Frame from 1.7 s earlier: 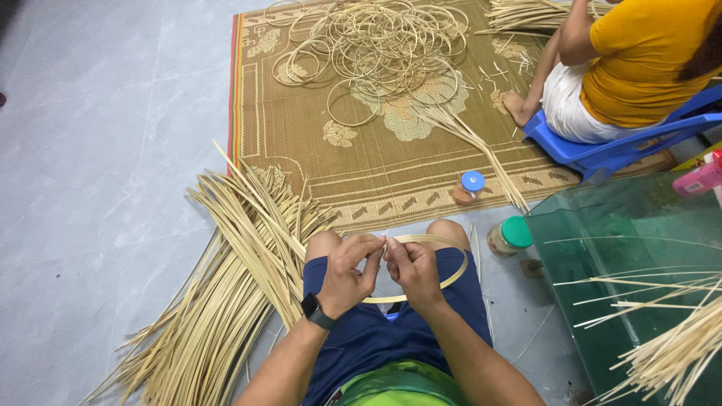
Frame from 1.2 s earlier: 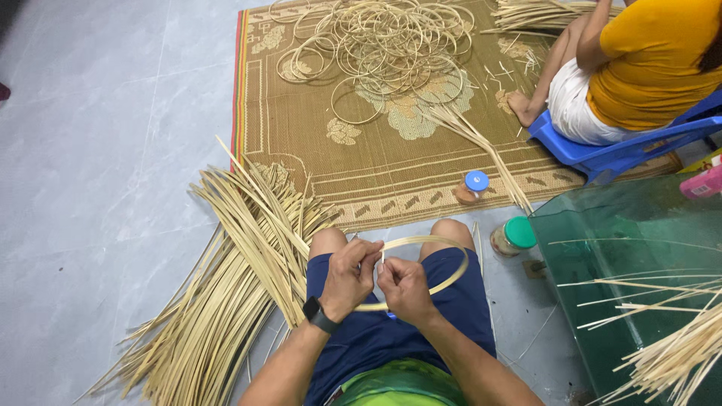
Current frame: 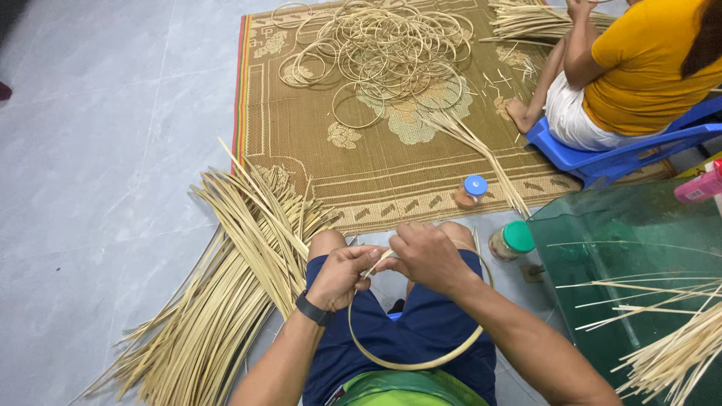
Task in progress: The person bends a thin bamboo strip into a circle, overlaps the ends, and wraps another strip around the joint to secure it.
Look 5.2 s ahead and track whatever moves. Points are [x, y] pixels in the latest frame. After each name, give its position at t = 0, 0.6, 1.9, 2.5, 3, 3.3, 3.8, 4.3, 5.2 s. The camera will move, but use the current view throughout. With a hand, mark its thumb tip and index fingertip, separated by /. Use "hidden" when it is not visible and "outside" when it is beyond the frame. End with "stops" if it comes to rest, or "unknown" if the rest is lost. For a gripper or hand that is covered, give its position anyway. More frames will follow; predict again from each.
bamboo hoop: [420, 307] [412, 312] [386, 231] [374, 212] [362, 192] [336, 226] hidden hidden hidden
left hand: [376, 251]/[385, 258] [357, 233]/[361, 277] [311, 197]/[324, 209] [296, 183]/[302, 200] [287, 214]/[301, 230] [270, 248]/[289, 252] [292, 303]/[259, 313] [299, 312]/[293, 319] [260, 329]/[269, 335]
right hand: [380, 267]/[396, 245] [366, 271]/[382, 264] [462, 201]/[439, 206] [456, 186]/[445, 209] [444, 201]/[430, 221] [397, 206]/[391, 207] [399, 226]/[394, 227] [414, 280]/[410, 283] [398, 282]/[396, 283]

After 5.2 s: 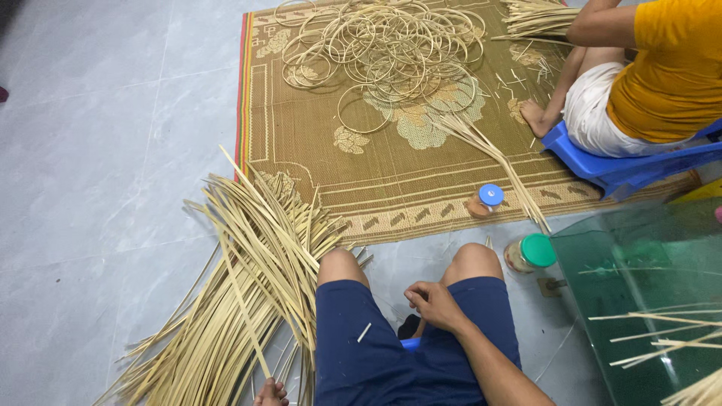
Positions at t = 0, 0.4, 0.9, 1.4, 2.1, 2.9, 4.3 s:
flat bamboo strip: [245, 310] [279, 333] [391, 330] [469, 332] [414, 332] [402, 342] [397, 344]
left hand: [265, 350]/[275, 354] [282, 369]/[287, 378] [305, 373]/[299, 373] [242, 383]/[240, 381] [193, 313]/[218, 311] [320, 312]/[300, 330] [291, 325]/[290, 333]
right hand: [408, 295]/[405, 295] [407, 290]/[406, 292] [583, 245]/[560, 227] outside [625, 279]/[584, 294] [477, 302]/[509, 315] [475, 338]/[472, 340]

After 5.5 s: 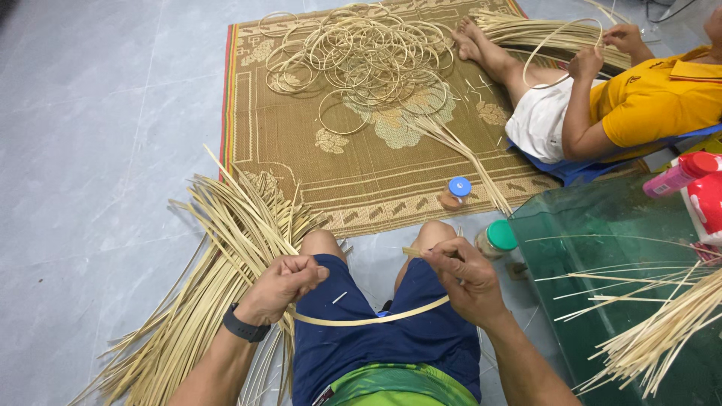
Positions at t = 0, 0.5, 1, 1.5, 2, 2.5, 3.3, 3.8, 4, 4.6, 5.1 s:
flat bamboo strip: [367, 320] [367, 322] [361, 318] [368, 312] [371, 319] [379, 312] [386, 288] [390, 198] [392, 198] [406, 198] [353, 224]
thin bamboo binding strip: [618, 236] [618, 236] [618, 236] [618, 236] [618, 236] [618, 236] [618, 236] [618, 236] [618, 236] [638, 229] [653, 223]
left hand: [325, 272]/[309, 286] [311, 263]/[310, 272] [338, 273]/[339, 281] [372, 291]/[368, 306] [378, 308]/[374, 315] [367, 290]/[375, 304] [339, 282]/[351, 291] [374, 241]/[383, 237] [375, 236]/[384, 227] [383, 235]/[388, 242] [329, 247]/[336, 250]
right hand: [436, 269]/[424, 255] [447, 265]/[444, 252] [409, 290]/[380, 284] [397, 297]/[372, 291] [383, 316]/[380, 302] [396, 285]/[417, 280] [440, 230]/[436, 249] [407, 205]/[394, 209] [401, 204]/[398, 212] [407, 208]/[406, 217] [557, 237]/[548, 219]

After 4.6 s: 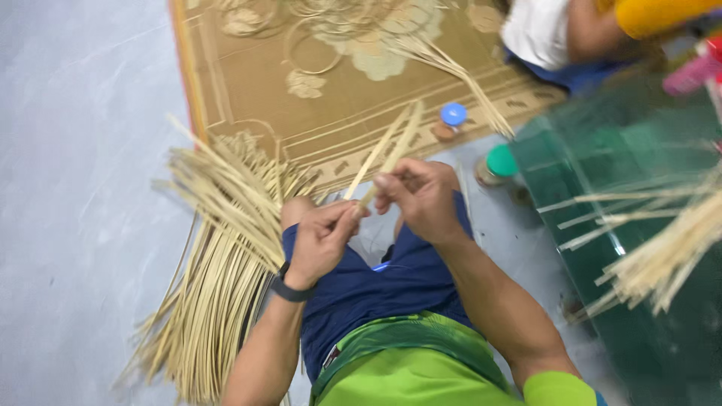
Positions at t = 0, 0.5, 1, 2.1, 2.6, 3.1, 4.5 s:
flat bamboo strip: [378, 164] [329, 196] [327, 196] [330, 198] [339, 211] [333, 197] [406, 254]
thin bamboo binding strip: [650, 151] [674, 139] [517, 194] [407, 230] [358, 221] [246, 133] [401, 250]
left hand: [359, 210]/[368, 215] [307, 227]/[316, 227] [315, 237]/[324, 235] [322, 237]/[332, 234] [339, 243]/[344, 242] [319, 228]/[330, 230] [394, 294]/[400, 300]
right hand: [381, 177]/[382, 186] [558, 169]/[547, 150] [365, 228]/[365, 223] [346, 237]/[341, 232] [356, 217]/[357, 204] [357, 260]/[353, 265] [345, 253]/[348, 258]

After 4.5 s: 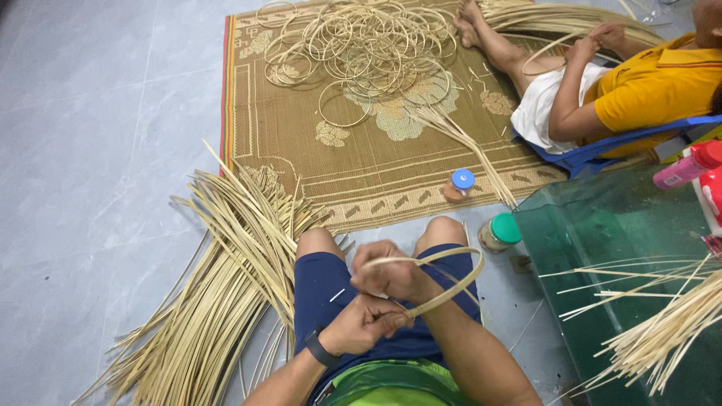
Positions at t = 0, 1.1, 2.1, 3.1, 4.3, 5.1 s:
flat bamboo strip: [420, 282] [400, 261] [350, 244] [307, 318] [331, 325] [386, 261]
thin bamboo binding strip: [423, 267] [369, 231] [399, 230] [338, 266] [302, 306] [379, 281]
left hand: [404, 318]/[408, 325] [385, 295]/[391, 297] [317, 277]/[306, 273] [331, 266]/[338, 271] [343, 263]/[340, 282] [355, 246]/[361, 236]
right hand: [365, 271]/[366, 276] [367, 245]/[371, 254] [316, 269]/[308, 272] [343, 271]/[346, 262] [349, 283]/[354, 280] [368, 259]/[376, 276]

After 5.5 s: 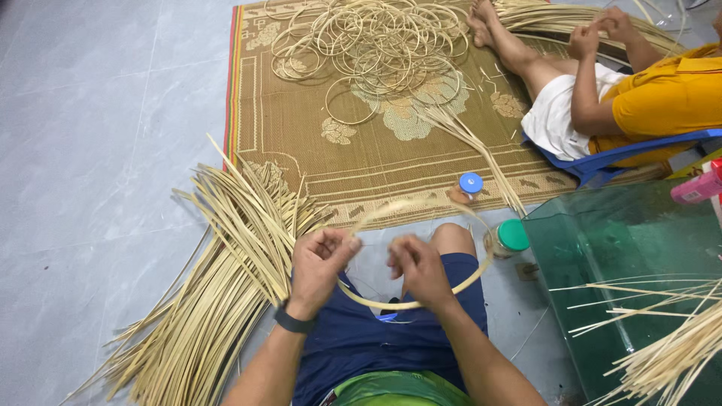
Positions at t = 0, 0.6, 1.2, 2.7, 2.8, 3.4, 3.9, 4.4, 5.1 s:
flat bamboo strip: [412, 253] [490, 336] [352, 195] [389, 317] [397, 309] hidden hidden hidden hidden
thin bamboo binding strip: [400, 265] [467, 160] [473, 224] [366, 248] [426, 213] [440, 253] [478, 308] [449, 301] hidden
flat bamboo strip: hidden hidden hidden hidden hidden hidden [256, 282] [171, 291] [386, 307]
left hand: [357, 244]/[356, 238] [418, 287]/[416, 289] [265, 185]/[286, 194] [324, 230]/[338, 263] [304, 248]/[321, 264] [299, 297]/[296, 304] [267, 309]/[272, 317] [86, 371]/[115, 362] [172, 279]/[175, 271]
right hand: [393, 251]/[391, 259] [464, 129]/[450, 157] [480, 165]/[457, 162] [356, 263]/[367, 252] [370, 248]/[373, 240] [395, 231]/[398, 245] [404, 267]/[404, 278] [380, 259]/[375, 280] [560, 206]/[581, 189]

